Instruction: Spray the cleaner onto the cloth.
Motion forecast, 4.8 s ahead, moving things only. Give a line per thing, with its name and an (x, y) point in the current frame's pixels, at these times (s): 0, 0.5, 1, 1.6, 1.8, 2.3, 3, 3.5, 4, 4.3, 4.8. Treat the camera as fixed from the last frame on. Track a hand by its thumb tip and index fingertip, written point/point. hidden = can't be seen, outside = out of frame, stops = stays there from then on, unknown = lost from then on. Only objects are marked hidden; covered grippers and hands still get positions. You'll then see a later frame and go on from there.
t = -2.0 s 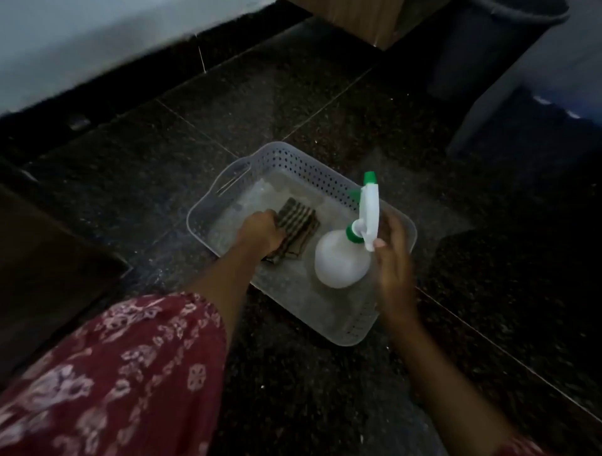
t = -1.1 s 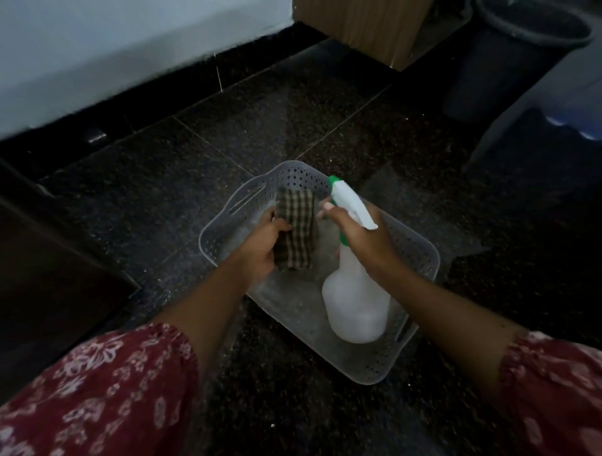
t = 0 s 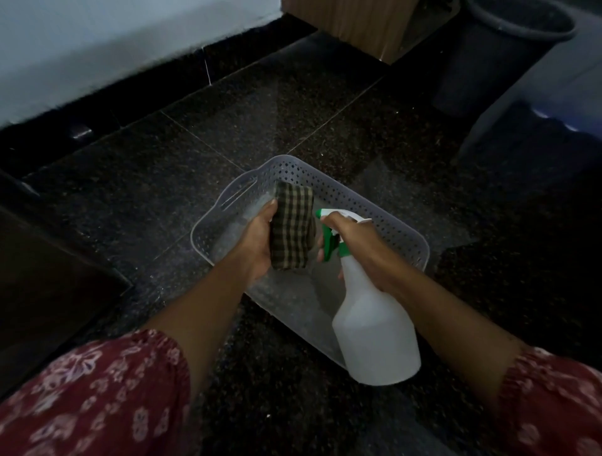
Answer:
green checkered cloth: (293, 227) (294, 228) (294, 223) (297, 225) (300, 223) (302, 222) (306, 227) (306, 224) (300, 227) (302, 229) (298, 219)
white spray bottle with green nozzle: (368, 307) (368, 307) (385, 318) (381, 300) (381, 295) (393, 311) (389, 306) (381, 292) (361, 258) (356, 267) (356, 267)
left hand: (276, 201)/(301, 210) (281, 202)/(304, 210) (281, 198)/(302, 207) (283, 200)/(305, 207) (284, 198)/(306, 209) (290, 197)/(312, 206) (295, 200)/(316, 213) (293, 199)/(314, 210) (288, 201)/(309, 211) (290, 202)/(313, 214) (282, 184)/(316, 202)
right hand: (323, 217)/(315, 225) (319, 219)/(311, 223) (318, 228)/(309, 234) (327, 211)/(317, 211) (334, 204)/(323, 210) (329, 223)/(320, 228) (341, 212)/(331, 219) (358, 195)/(347, 213) (343, 204)/(354, 185) (339, 227)/(364, 195) (372, 222)/(399, 172)

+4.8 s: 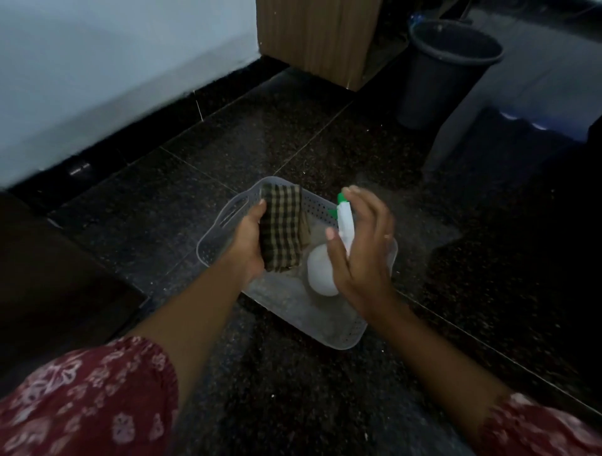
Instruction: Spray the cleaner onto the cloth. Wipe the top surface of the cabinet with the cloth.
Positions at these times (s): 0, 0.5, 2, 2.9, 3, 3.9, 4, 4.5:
green checkered cloth: (282, 228) (200, 172) hidden hidden hidden hidden hidden hidden
left hand: (267, 201)/(295, 213) (152, 116)/(220, 139) unknown
right hand: (331, 223)/(347, 186) (185, 140)/(199, 148) unknown

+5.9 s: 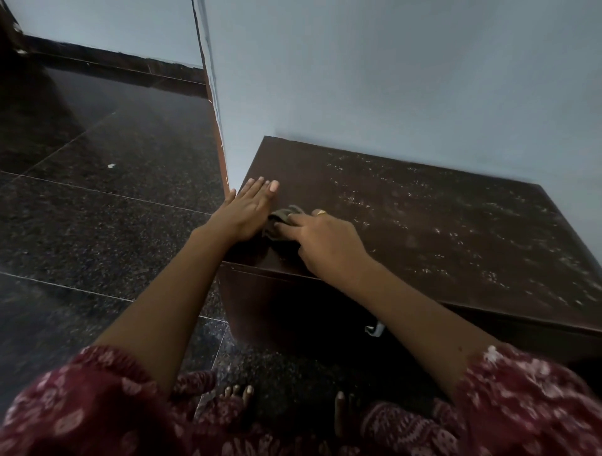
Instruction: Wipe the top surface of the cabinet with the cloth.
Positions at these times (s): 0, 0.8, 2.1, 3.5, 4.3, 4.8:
green checkered cloth: (281, 224) (306, 190) (328, 247) (362, 175) (402, 259) (377, 172)
left hand: (276, 190)/(270, 180) (289, 203)/(281, 180) (302, 215)/(310, 191) (342, 216)/(325, 187) (385, 285)/(366, 213) (398, 242)/(368, 199)
right hand: (298, 236)/(270, 217) (329, 191)/(300, 179) (349, 264)/(317, 237) (380, 187)/(363, 174) (435, 275)/(390, 252) (397, 182)/(374, 167)

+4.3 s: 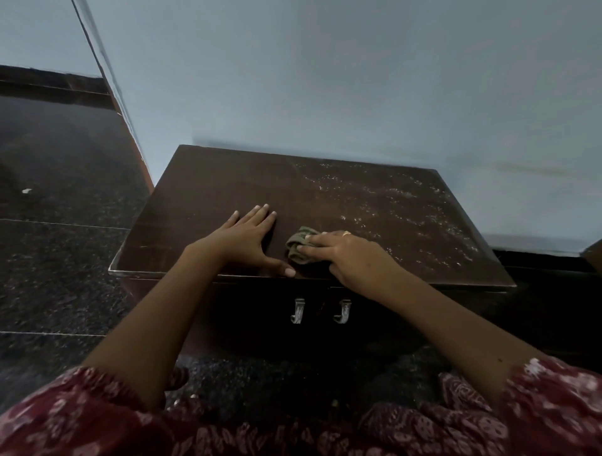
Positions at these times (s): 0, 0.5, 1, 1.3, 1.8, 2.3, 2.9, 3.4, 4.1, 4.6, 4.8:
green checkered cloth: (304, 245) (290, 170) (308, 176) (319, 213) (352, 249) (326, 183) (341, 177) (363, 249) (360, 191) (371, 171) (385, 197)
left hand: (291, 271)/(275, 208) (302, 231)/(278, 195) (302, 237)/(277, 197) (319, 257)/(294, 203) (334, 263)/(309, 205) (340, 259)/(313, 202) (336, 258)/(313, 203) (341, 259)/(333, 205) (369, 226)/(358, 192) stops
right hand: (333, 256)/(292, 241) (307, 177)/(287, 166) (324, 184)/(304, 169) (341, 228)/(311, 207) (377, 261)/(342, 245) (345, 189)/(321, 179) (355, 191)/(340, 179) (385, 269)/(354, 240) (380, 202)/(356, 186) (387, 182)/(376, 171) (399, 211)/(381, 190)

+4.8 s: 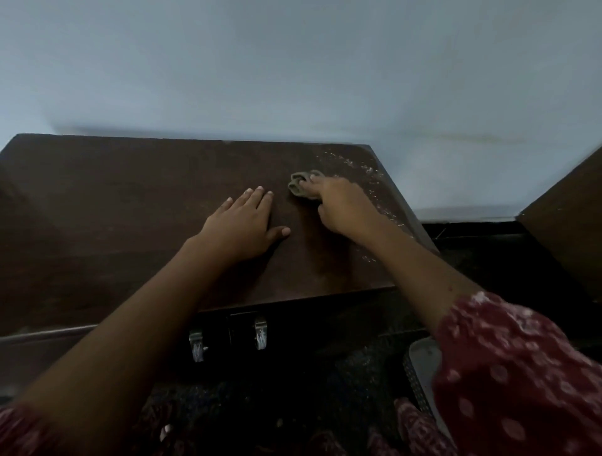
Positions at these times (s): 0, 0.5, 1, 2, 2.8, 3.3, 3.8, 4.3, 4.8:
green checkered cloth: (305, 184) (337, 254) (334, 217) (386, 207) (381, 170) (338, 139) (337, 158) (368, 185) (367, 214)
left hand: (288, 225)/(271, 186) (324, 253)/(346, 217) (309, 219)/(319, 193) (362, 211)/(370, 182) (365, 172)/(381, 152) (322, 144)/(332, 126) (327, 168)/(331, 145) (349, 193)/(353, 170) (363, 225)/(358, 194)
right hand: (323, 201)/(301, 175) (370, 276)/(329, 243) (316, 245)/(313, 208) (377, 231)/(374, 202) (375, 181)/(376, 159) (335, 150)/(333, 130) (334, 178)/(331, 154) (347, 210)/(358, 179) (362, 249)/(362, 212)

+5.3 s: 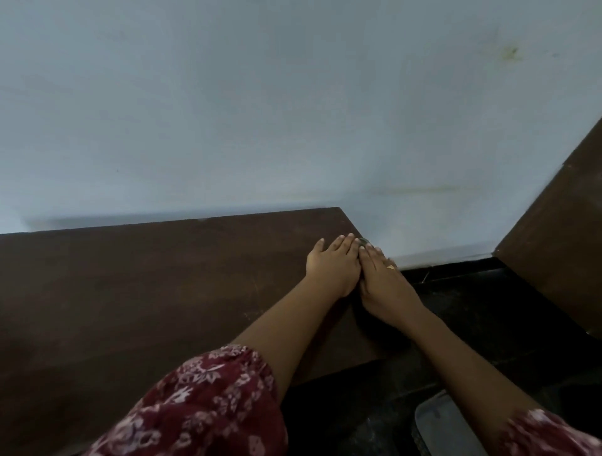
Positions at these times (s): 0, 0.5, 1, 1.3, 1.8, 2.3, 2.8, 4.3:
green checkered cloth: (362, 244) (237, 212) (131, 235) (226, 245) (119, 216) outside outside (250, 340)
left hand: (352, 254)/(354, 232) (226, 228)/(230, 205) (132, 256)/(129, 231) (220, 258)/(221, 235) (105, 227)/(110, 208) outside outside (246, 381)/(233, 329)
right hand: (356, 268)/(358, 242) (236, 239)/(235, 210) (143, 267)/(134, 235) (223, 276)/(219, 243) (111, 239)/(111, 212) outside outside (263, 388)/(253, 334)

